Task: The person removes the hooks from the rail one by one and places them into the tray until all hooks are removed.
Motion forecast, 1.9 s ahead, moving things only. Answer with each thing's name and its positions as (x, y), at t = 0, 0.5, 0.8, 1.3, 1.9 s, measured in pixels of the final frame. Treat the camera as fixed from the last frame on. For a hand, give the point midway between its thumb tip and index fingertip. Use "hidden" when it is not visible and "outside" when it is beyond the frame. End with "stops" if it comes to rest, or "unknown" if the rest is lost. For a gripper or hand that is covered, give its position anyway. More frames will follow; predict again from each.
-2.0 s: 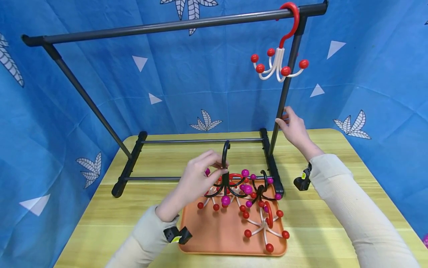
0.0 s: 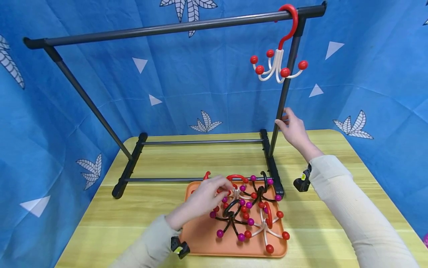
left hand: (231, 190) (259, 122) (277, 79) (295, 37) (287, 27)

